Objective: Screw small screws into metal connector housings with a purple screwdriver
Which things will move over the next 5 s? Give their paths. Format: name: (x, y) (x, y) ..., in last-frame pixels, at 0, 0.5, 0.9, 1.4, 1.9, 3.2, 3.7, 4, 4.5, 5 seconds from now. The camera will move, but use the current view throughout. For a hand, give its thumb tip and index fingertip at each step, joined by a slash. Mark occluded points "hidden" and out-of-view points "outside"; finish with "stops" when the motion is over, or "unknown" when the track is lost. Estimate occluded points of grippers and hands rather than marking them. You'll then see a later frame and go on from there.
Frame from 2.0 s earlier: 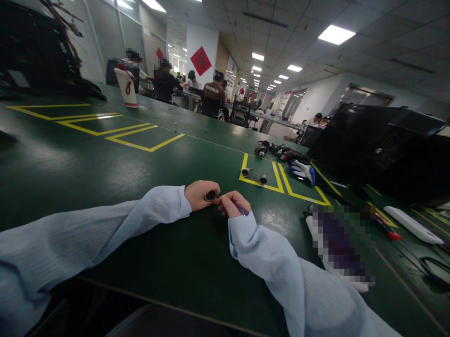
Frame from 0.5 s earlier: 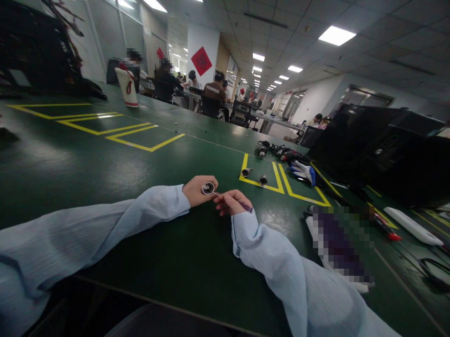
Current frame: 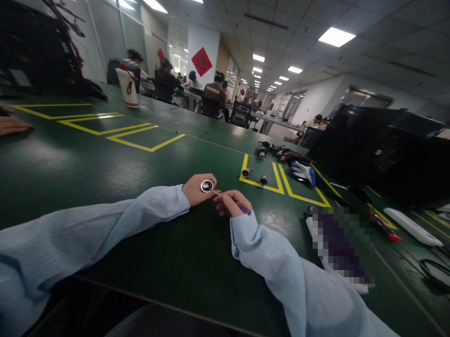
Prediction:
purple screwdriver: (235, 203) (234, 203) (234, 204) (235, 200) (234, 198) (278, 183) (236, 201) (269, 178) (275, 182) (233, 202)
metal connector housing: (207, 186) (205, 184) (203, 183) (212, 193) (217, 196) (266, 183) (267, 184) (266, 181) (265, 186) (217, 202)
left hand: (222, 192)/(213, 190) (221, 190)/(212, 188) (219, 188)/(211, 187) (220, 202)/(221, 192) (218, 206)/(229, 187) (220, 206)/(227, 196) (217, 210)/(223, 210) (219, 209)/(224, 208) (217, 210)/(222, 208) (220, 215)/(225, 198)
right hand: (224, 194)/(221, 199) (225, 194)/(221, 198) (226, 195)/(222, 200) (219, 197)/(224, 200) (220, 200)/(228, 199) (273, 181)/(280, 182) (229, 199)/(231, 199) (262, 183)/(268, 179) (264, 186)/(273, 185) (220, 212)/(227, 205)

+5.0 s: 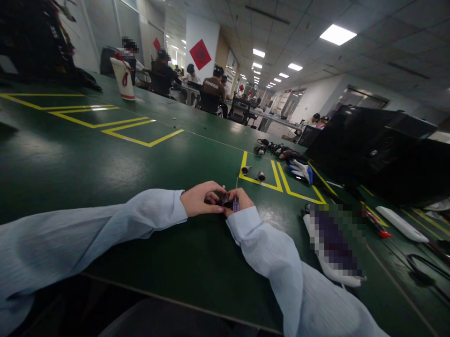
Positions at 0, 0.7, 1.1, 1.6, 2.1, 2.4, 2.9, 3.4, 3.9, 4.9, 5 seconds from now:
purple screwdriver: (236, 198) (234, 198) (240, 199) (248, 207) (246, 210) (243, 210) (249, 209) (237, 215) (237, 216) (243, 212) (244, 213)
metal connector housing: (221, 198) (226, 198) (225, 194) (219, 186) (221, 185) (221, 187) (220, 189) (219, 192) (217, 193) (215, 189) (216, 189)
left hand: (223, 211)/(227, 194) (222, 204)/(226, 201) (219, 202)/(222, 202) (218, 185)/(216, 178) (219, 185)/(220, 179) (219, 188)/(221, 180) (219, 194)/(221, 183) (222, 195)/(221, 185) (222, 194)/(219, 187) (216, 192)/(217, 182) (216, 192)/(217, 182)
right hand: (222, 208)/(230, 201) (220, 211)/(229, 203) (230, 202)/(229, 197) (237, 195)/(235, 210) (231, 199)/(227, 213) (230, 199)/(227, 215) (239, 199)/(234, 206) (229, 208)/(226, 211) (229, 208)/(225, 214) (234, 202)/(235, 218) (234, 203)/(233, 217)

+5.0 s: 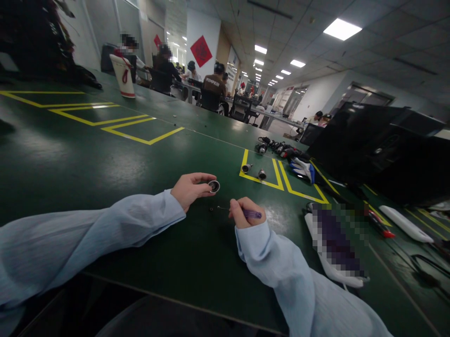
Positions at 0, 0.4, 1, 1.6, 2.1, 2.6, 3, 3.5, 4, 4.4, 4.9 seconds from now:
purple screwdriver: (243, 212) (236, 211) (234, 215) (233, 218) (232, 218) (232, 217) (233, 217) (229, 219) (231, 218) (230, 218) (238, 210)
right hand: (233, 201)/(232, 215) (225, 204)/(223, 208) (224, 206)/(222, 211) (222, 208)/(220, 212) (221, 208)/(220, 212) (222, 209)/(220, 212) (222, 208)/(220, 212) (218, 210)/(217, 212) (221, 209)/(219, 212) (221, 209)/(219, 212) (227, 201)/(225, 214)

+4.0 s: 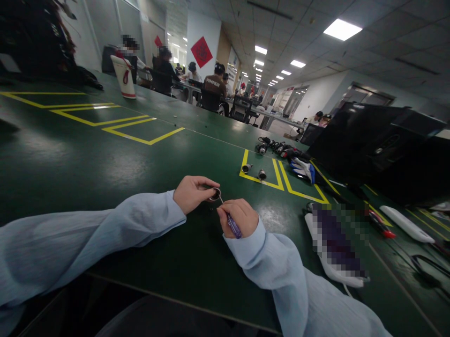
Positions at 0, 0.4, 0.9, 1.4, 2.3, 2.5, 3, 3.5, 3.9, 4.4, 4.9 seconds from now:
purple screwdriver: (230, 219) (229, 219) (238, 210) (239, 213) (236, 210) (235, 211) (238, 212) (236, 212) (234, 212) (230, 216) (231, 218)
right hand: (220, 210)/(219, 213) (220, 209)/(218, 212) (226, 202)/(225, 215) (226, 202)/(225, 217) (225, 204)/(222, 208) (225, 205)/(221, 208) (227, 206)/(222, 211) (225, 205)/(222, 211) (224, 206)/(219, 209) (219, 208)/(215, 211) (221, 209)/(217, 214)

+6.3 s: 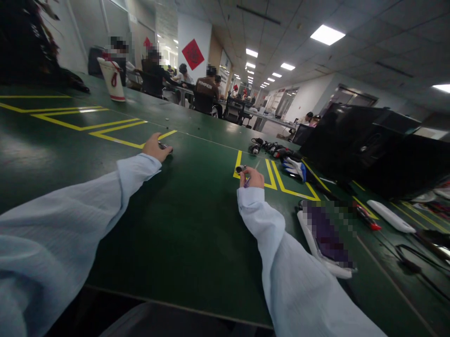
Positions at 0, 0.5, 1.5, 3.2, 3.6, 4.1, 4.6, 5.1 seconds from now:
purple screwdriver: (250, 178) (255, 177) (225, 204) (237, 207) (234, 207) (243, 206) (230, 213) (224, 219)
metal connector housing: (252, 178) (252, 179) (213, 202) hidden (205, 183) (207, 185) (208, 191) (206, 194)
left hand: (173, 147)/(165, 136) (209, 184)/(215, 177) (207, 209)/(215, 205) unknown
right hand: (243, 175)/(241, 174) (248, 176)/(252, 177) (217, 216)/(215, 213) (228, 197)/(227, 208) (226, 198)/(226, 209) (233, 199)/(230, 209) (221, 208)/(217, 211) (215, 213)/(210, 217)

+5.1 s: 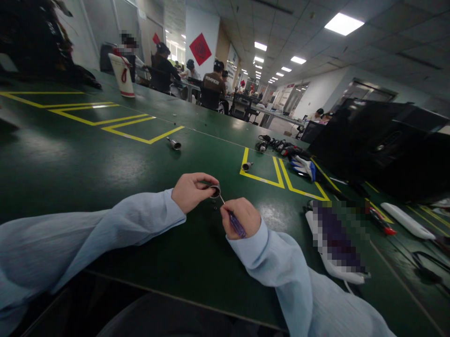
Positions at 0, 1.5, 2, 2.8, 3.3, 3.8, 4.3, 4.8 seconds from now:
purple screwdriver: (233, 217) (244, 210) (235, 214) (232, 216) (247, 209) (238, 205) (248, 205) (246, 205)
right hand: (224, 210)/(219, 215) (234, 203)/(230, 208) (225, 209)/(222, 212) (222, 210)/(218, 214) (237, 201)/(233, 211) (228, 199)/(228, 206) (238, 198)/(240, 208) (239, 199)/(236, 206)

